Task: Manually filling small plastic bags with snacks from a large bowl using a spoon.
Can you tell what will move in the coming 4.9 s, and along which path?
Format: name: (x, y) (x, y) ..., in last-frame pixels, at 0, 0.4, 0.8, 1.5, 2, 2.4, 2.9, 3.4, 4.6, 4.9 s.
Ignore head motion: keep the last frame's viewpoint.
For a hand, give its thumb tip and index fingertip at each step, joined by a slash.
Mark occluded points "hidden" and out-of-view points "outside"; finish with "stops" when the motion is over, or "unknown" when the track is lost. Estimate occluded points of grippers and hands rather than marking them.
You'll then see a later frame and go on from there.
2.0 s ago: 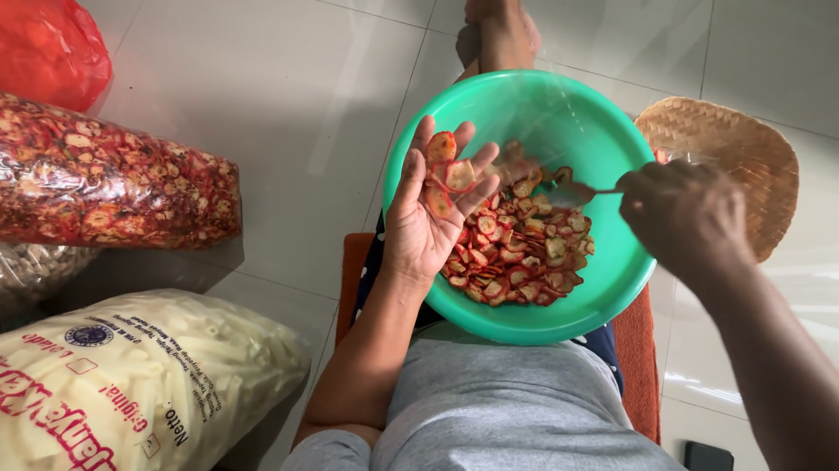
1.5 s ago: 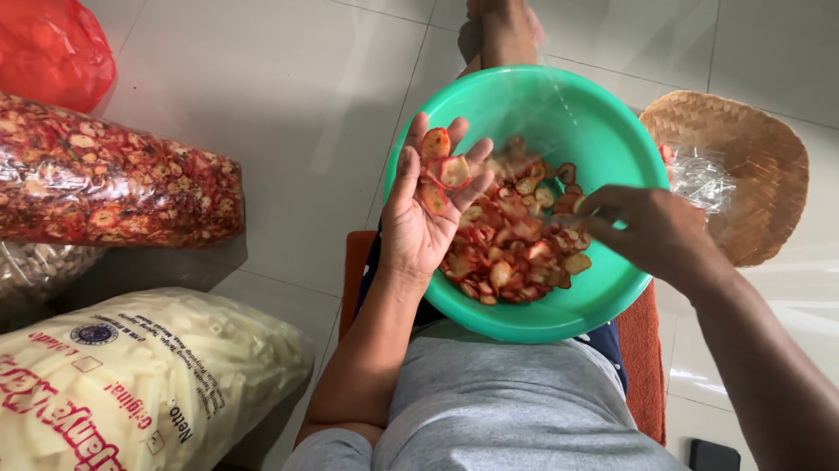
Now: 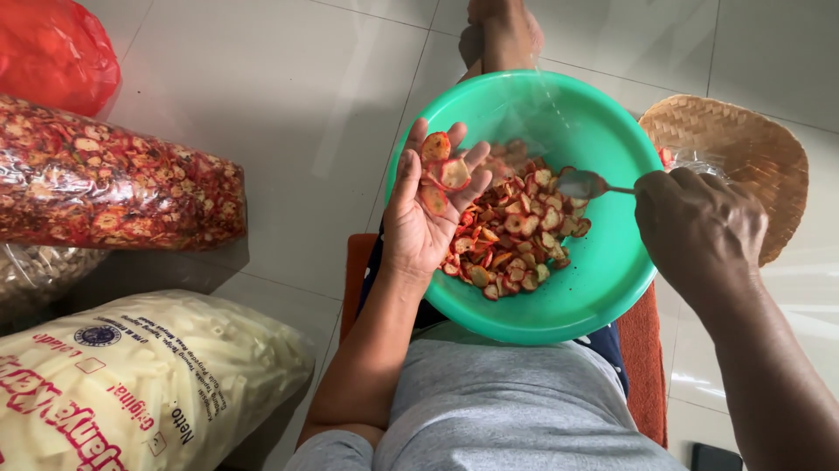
metal spoon: (611, 188) (609, 216) (592, 221) (651, 202) (693, 148) (601, 161) (631, 180) (596, 163) (596, 198) (709, 157)
small clear plastic bag of red-edged crackers: (477, 157) (481, 157) (484, 158) (484, 159) (506, 171) (504, 173) (484, 161) (491, 167) (489, 163) (498, 165)
left hand: (409, 154)/(424, 124) (414, 154)/(428, 125) (416, 153)/(432, 125) (416, 155)/(431, 126) (446, 162)/(462, 132) (446, 163)/(461, 131) (413, 154)/(429, 122) (421, 157)/(437, 125) (421, 155)/(436, 122) (429, 157)/(445, 126)
right hand: (665, 187)/(655, 208) (642, 213)/(637, 223) (618, 222)/(617, 223) (707, 205)/(694, 197) (761, 149)/(751, 135) (645, 151)/(647, 166) (679, 171)/(676, 178) (631, 152)/(628, 171) (633, 196)/(628, 197) (764, 161)/(750, 154)

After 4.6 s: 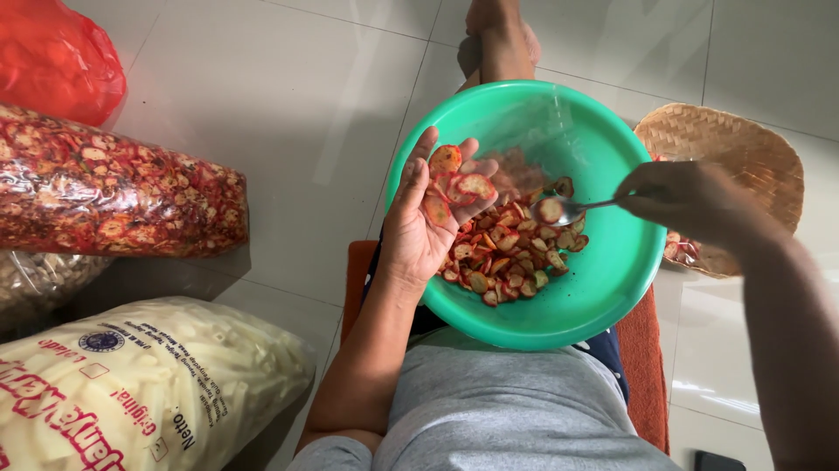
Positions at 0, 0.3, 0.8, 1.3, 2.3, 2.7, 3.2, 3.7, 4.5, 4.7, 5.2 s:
metal spoon: (593, 205) (702, 165) (590, 149) (630, 170) (597, 200) (720, 153) (591, 134) (636, 171) (555, 205) (547, 213) (565, 215)
small clear plastic bag of red-edged crackers: (486, 171) (495, 173) (507, 181) (477, 164) (484, 169) (501, 172) (508, 180) (478, 159) (474, 159) (481, 160) (483, 163)
left hand: (420, 164)/(435, 132) (428, 166)/(444, 136) (451, 170)/(466, 145) (407, 159)/(423, 134) (415, 160)/(431, 134) (435, 165)/(450, 138) (452, 171)/(475, 152) (424, 165)/(438, 144) (417, 167)/(429, 140) (422, 167)/(434, 141) (424, 168)/(438, 142)
right hand: (629, 204)/(624, 204) (756, 169)/(743, 162) (645, 132)/(641, 153) (675, 172)/(666, 183) (639, 207)/(628, 200) (773, 155)/(761, 151) (646, 108)/(643, 146) (699, 179)/(682, 181) (598, 195)/(597, 218) (576, 211)/(569, 213) (590, 217)/(581, 211)

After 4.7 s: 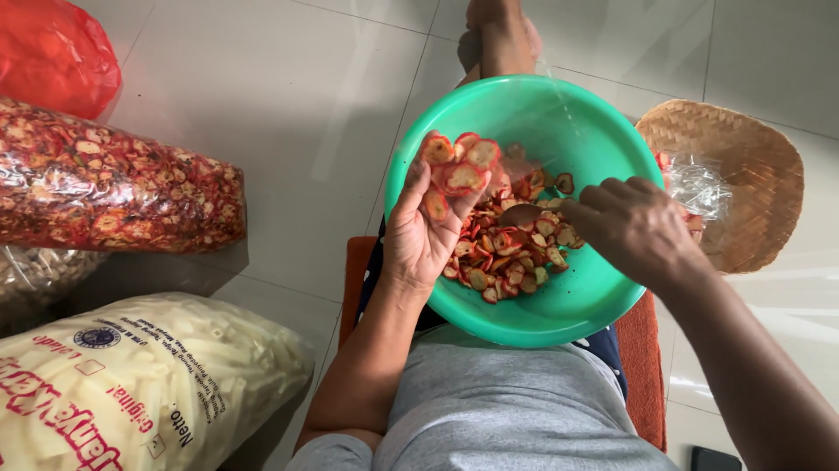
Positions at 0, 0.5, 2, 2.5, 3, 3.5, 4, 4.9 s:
metal spoon: (548, 211) (565, 212) (677, 142) (549, 222) (545, 227) (644, 198) (669, 141) (712, 118)
small clear plastic bag of red-edged crackers: (481, 157) (484, 160) (502, 168) (511, 171) (504, 170) (502, 169) (518, 180) (499, 156)
left hand: (422, 164)/(434, 137) (424, 165)/(438, 139) (446, 168)/(455, 139) (456, 172)/(464, 141) (448, 170)/(456, 140) (446, 171)/(456, 143) (470, 179)/(480, 154) (448, 167)/(462, 145)
right hand: (577, 209)/(570, 211) (590, 214)/(582, 208) (729, 157)/(722, 152) (572, 223)/(570, 218) (559, 226)/(561, 216) (699, 197)/(680, 195) (722, 136)/(712, 130) (770, 153)/(751, 149)

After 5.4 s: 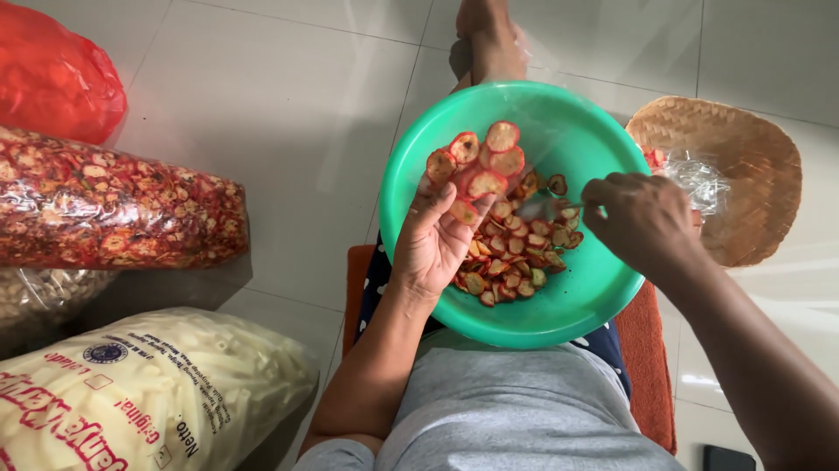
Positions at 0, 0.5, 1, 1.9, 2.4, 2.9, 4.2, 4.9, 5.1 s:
metal spoon: (561, 207) (543, 225) (537, 224) (697, 156) (620, 127) (640, 174) (523, 227) (544, 224) (548, 193)
small clear plastic bag of red-edged crackers: (489, 157) (484, 159) (484, 157) (498, 174) (504, 179) (476, 162) (453, 152) (462, 153) (454, 153)
left hand: (452, 188)/(447, 158) (449, 185)/(448, 154) (450, 180)/(448, 157) (464, 189)/(464, 168) (468, 188)/(468, 180) (439, 182)/(443, 155) (419, 172)/(417, 161) (425, 176)/(425, 158) (417, 177)/(415, 158)
right hand: (592, 198)/(590, 203) (572, 222)/(566, 214) (556, 220)/(550, 212) (757, 144)/(744, 143) (678, 115)/(668, 116) (715, 183)/(706, 198) (555, 223)/(536, 223) (571, 232)/(564, 227) (593, 191)/(579, 198)

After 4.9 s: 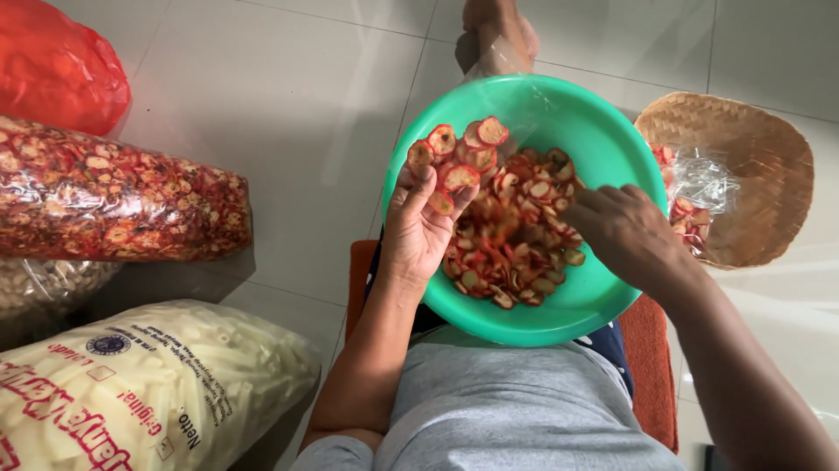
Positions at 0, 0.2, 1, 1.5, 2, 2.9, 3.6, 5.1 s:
metal spoon: (551, 220) (556, 189) (561, 201) (611, 196) (668, 120) (623, 177) (581, 184) (605, 131)
small clear plastic bag of red-edged crackers: (469, 147) (461, 147) (486, 157) (488, 159) (515, 174) (476, 155) (483, 159) (508, 176)
left hand: (431, 170)/(432, 152) (423, 171)/(422, 152) (446, 177)/(446, 157) (451, 181)/(448, 167) (476, 188)/(479, 168) (442, 175)/(444, 155) (449, 178)/(448, 167) (473, 189)/(474, 162)
right hand: (578, 228)/(572, 223) (602, 187)/(587, 194) (589, 205)/(584, 205) (659, 202)/(645, 197) (728, 122)/(710, 112) (660, 173)/(663, 177) (609, 182)/(604, 185) (654, 125)/(644, 124)

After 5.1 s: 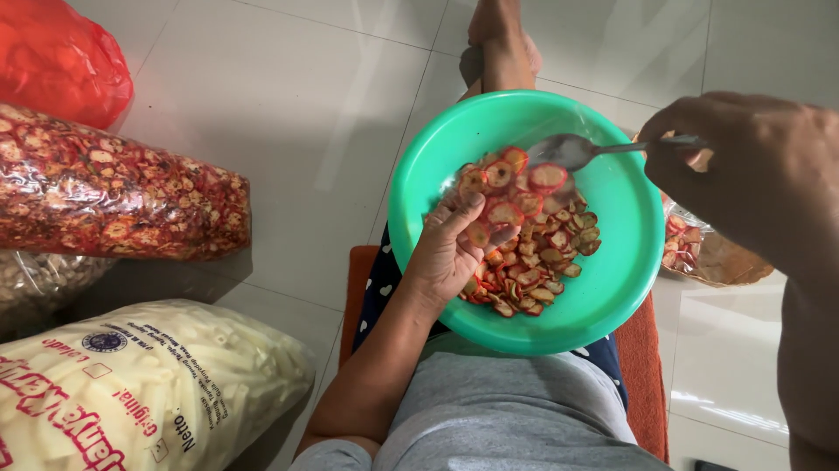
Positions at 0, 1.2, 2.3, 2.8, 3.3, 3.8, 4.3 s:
metal spoon: (611, 148) (594, 199) (587, 208) (691, 145) (630, 137) (633, 115) (714, 114)
small clear plastic bag of red-edged crackers: (514, 187) (491, 170) (488, 169) (512, 185) (517, 187) (516, 183) (490, 167)
left hand: (481, 198)/(481, 173) (460, 194)/(459, 171) (458, 193)/(455, 169) (481, 201)/(481, 177) (488, 202)/(490, 179) (485, 201)/(482, 201) (465, 198)/(478, 160)
right hand: (658, 144)/(649, 143) (622, 197)/(620, 200) (627, 209)/(614, 207) (759, 138)/(736, 142) (682, 135)/(668, 125) (693, 106)/(678, 113) (781, 151)/(767, 128)

